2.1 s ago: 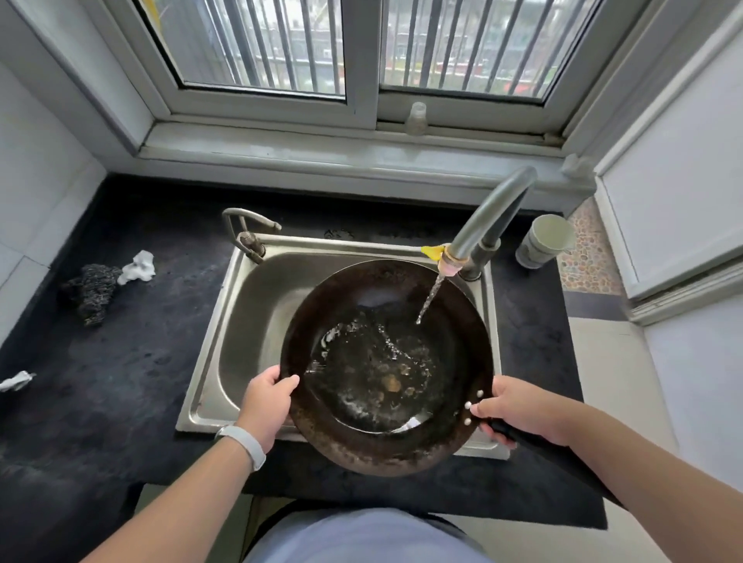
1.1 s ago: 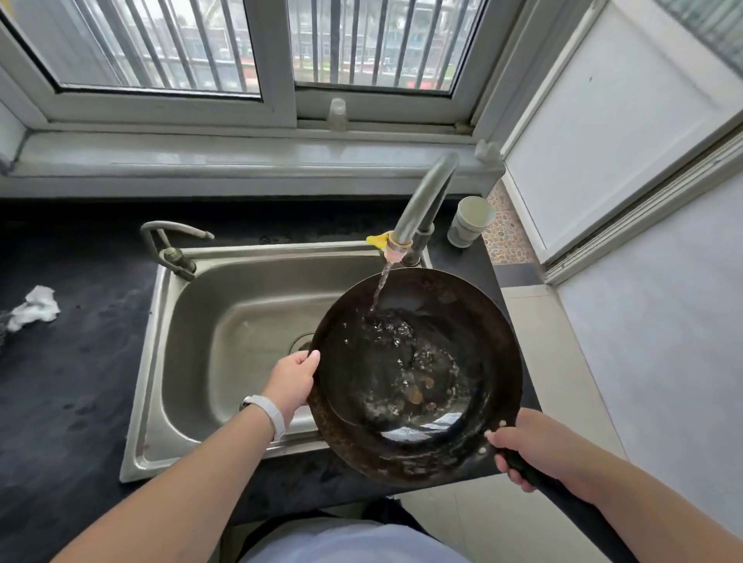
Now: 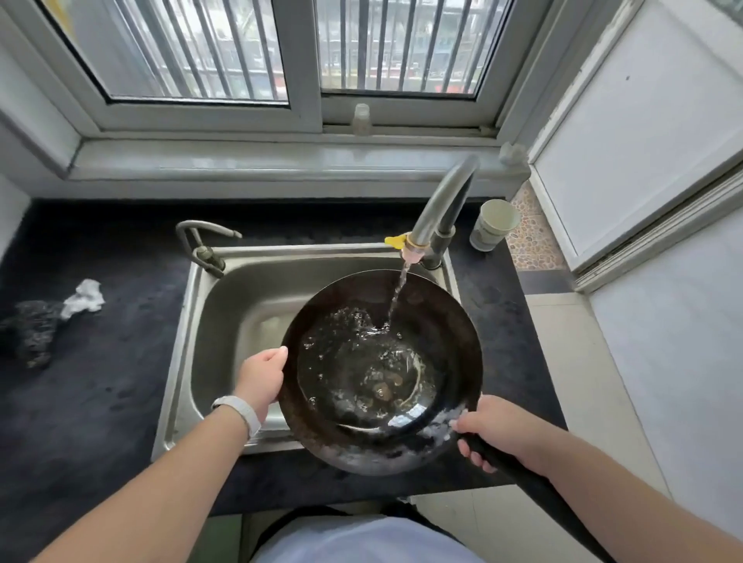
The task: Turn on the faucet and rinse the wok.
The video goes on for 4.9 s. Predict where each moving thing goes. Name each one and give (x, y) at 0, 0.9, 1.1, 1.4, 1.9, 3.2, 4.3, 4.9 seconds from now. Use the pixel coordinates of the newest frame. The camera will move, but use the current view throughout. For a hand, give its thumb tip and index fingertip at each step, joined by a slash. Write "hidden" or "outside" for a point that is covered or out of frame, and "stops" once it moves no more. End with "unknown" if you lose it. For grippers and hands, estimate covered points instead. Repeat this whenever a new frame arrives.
dark wok with black handle: (381, 371) (323, 325) (318, 320) (321, 315) (326, 377) (333, 324) (376, 321) (392, 326)
left hand: (281, 350)/(291, 363) (211, 328)/(251, 341) (211, 313)/(255, 334) (225, 313)/(256, 330) (243, 341)/(265, 363) (250, 300)/(273, 307) (296, 302)/(316, 308) (315, 300)/(330, 302)
right hand: (457, 427)/(464, 437) (417, 348)/(408, 336) (417, 340)/(409, 324) (418, 338)/(406, 310) (416, 360)/(402, 328) (421, 302)/(403, 263) (455, 307)/(441, 261) (477, 323)/(468, 273)

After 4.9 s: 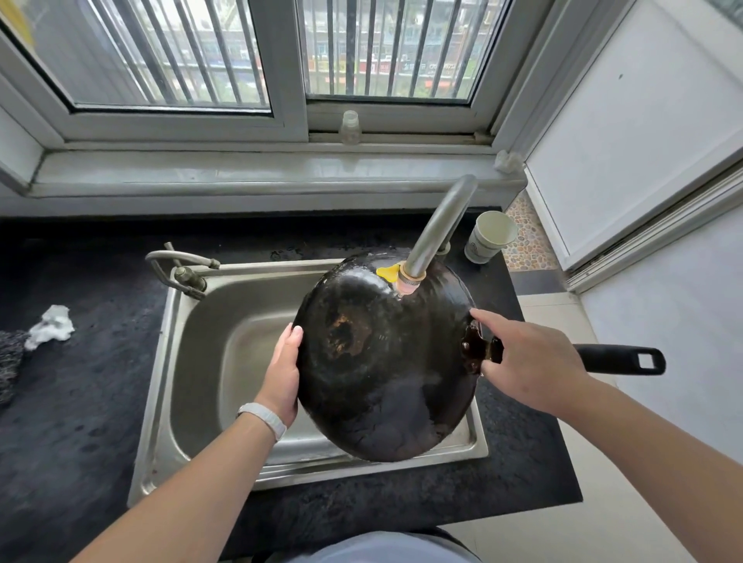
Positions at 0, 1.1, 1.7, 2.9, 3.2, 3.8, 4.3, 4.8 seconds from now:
dark wok with black handle: (387, 354) (332, 346) (340, 335) (377, 358) (363, 365) (323, 348) (283, 366) (277, 364)
left hand: (304, 326)/(321, 324) (250, 320)/(246, 311) (251, 325)/(244, 309) (290, 333)/(286, 318) (283, 332)/(279, 315) (233, 337)/(231, 322) (184, 359)/(188, 345) (130, 351)/(167, 334)
right hand: (477, 354)/(467, 299) (422, 340)/(413, 296) (429, 328)/(417, 281) (464, 368)/(460, 313) (452, 382)/(450, 328) (410, 365)/(411, 314) (382, 384)/(376, 328) (364, 419)/(371, 421)

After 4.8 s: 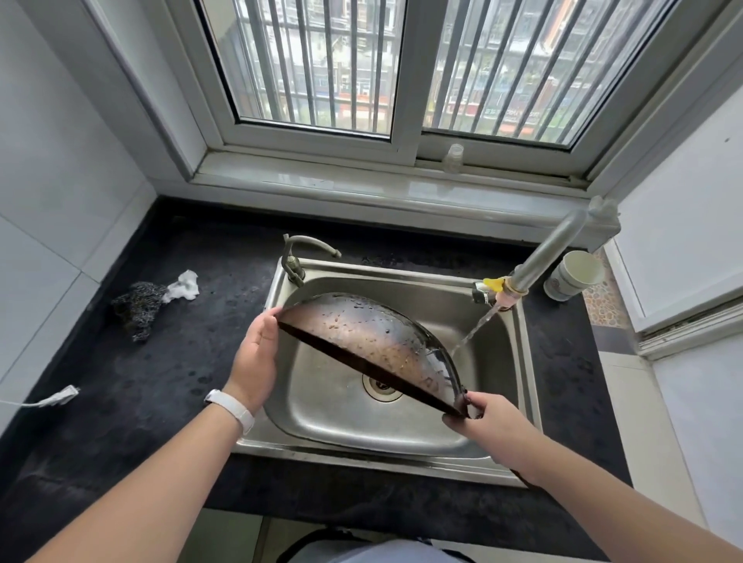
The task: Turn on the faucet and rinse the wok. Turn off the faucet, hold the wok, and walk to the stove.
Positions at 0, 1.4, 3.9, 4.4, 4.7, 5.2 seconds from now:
dark wok with black handle: (374, 348) (351, 375) (411, 379) (410, 376) (411, 371) (392, 359)
left hand: (268, 310)/(284, 307) (242, 344)/(243, 369) (486, 296)/(497, 293) (489, 301)/(491, 290) (500, 298)/(501, 291) (332, 345)/(339, 329)
right hand: (442, 416)/(450, 419) (430, 432)/(432, 429) (472, 436)/(488, 450) (474, 435)/(482, 449) (469, 432)/(489, 447) (454, 431)/(469, 453)

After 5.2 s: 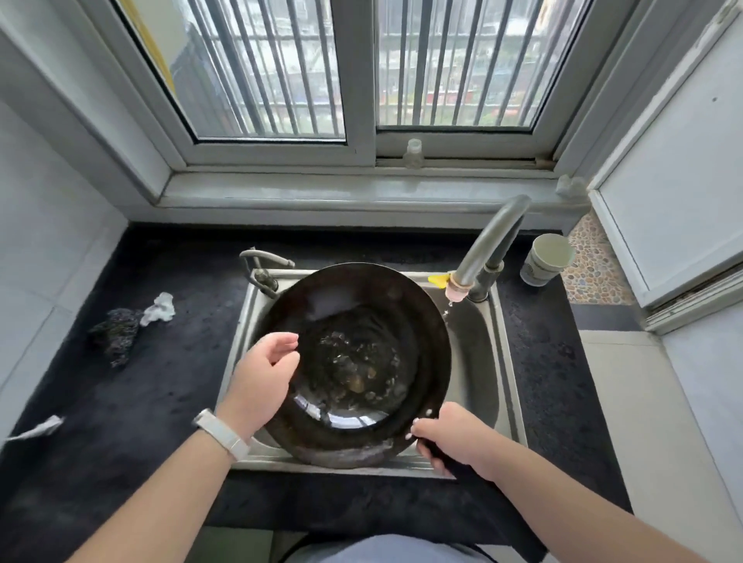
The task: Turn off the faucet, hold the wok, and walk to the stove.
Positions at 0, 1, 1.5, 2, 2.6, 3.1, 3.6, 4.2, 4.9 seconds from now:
dark wok with black handle: (352, 364) (333, 404) (345, 421) (326, 411) (282, 465) outside hidden hidden hidden
left hand: (291, 357)/(299, 339) (303, 500)/(284, 449) (356, 497)/(267, 442) (341, 451)/(260, 419) outside/(214, 544) outside unknown
right hand: (419, 431)/(431, 454) (403, 473)/(419, 502) (412, 485)/(421, 502) (397, 483)/(404, 499) (384, 503)/(378, 513) outside outside unknown

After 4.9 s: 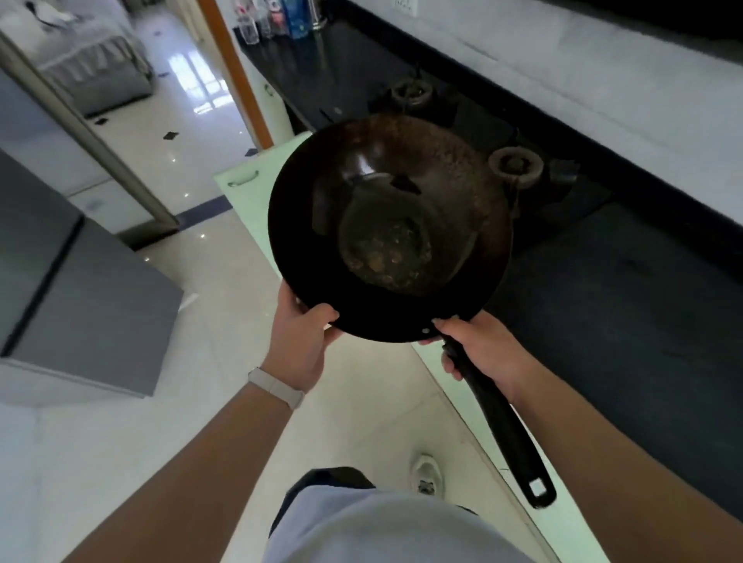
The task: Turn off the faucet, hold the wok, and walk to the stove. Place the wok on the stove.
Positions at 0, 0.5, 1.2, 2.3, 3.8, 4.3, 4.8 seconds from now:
dark wok with black handle: (390, 228) (249, 180) (125, 119) (152, 43) (286, 17) (329, 19) (346, 29)
left hand: (333, 314)/(317, 261) (222, 258)/(198, 224) (108, 185)/(89, 158) (131, 83)/(119, 62) (255, 34)/(266, 20) (298, 29)/(314, 20) (320, 36)/(337, 30)
right hand: (436, 321)/(431, 320) (305, 242)/(302, 250) (177, 166)/(177, 173) (184, 78)/(183, 86) (278, 48)/(274, 54) (308, 49)/(304, 51) (317, 53)/(316, 56)

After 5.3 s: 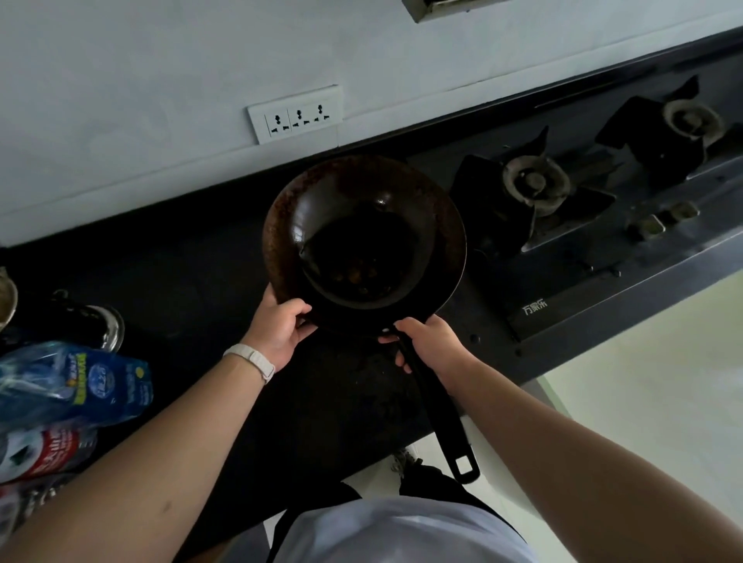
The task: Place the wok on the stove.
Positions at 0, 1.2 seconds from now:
left hand: (306, 312)/(297, 272) (235, 436)/(233, 408)
right hand: (399, 324)/(390, 323) (280, 342)/(285, 347)

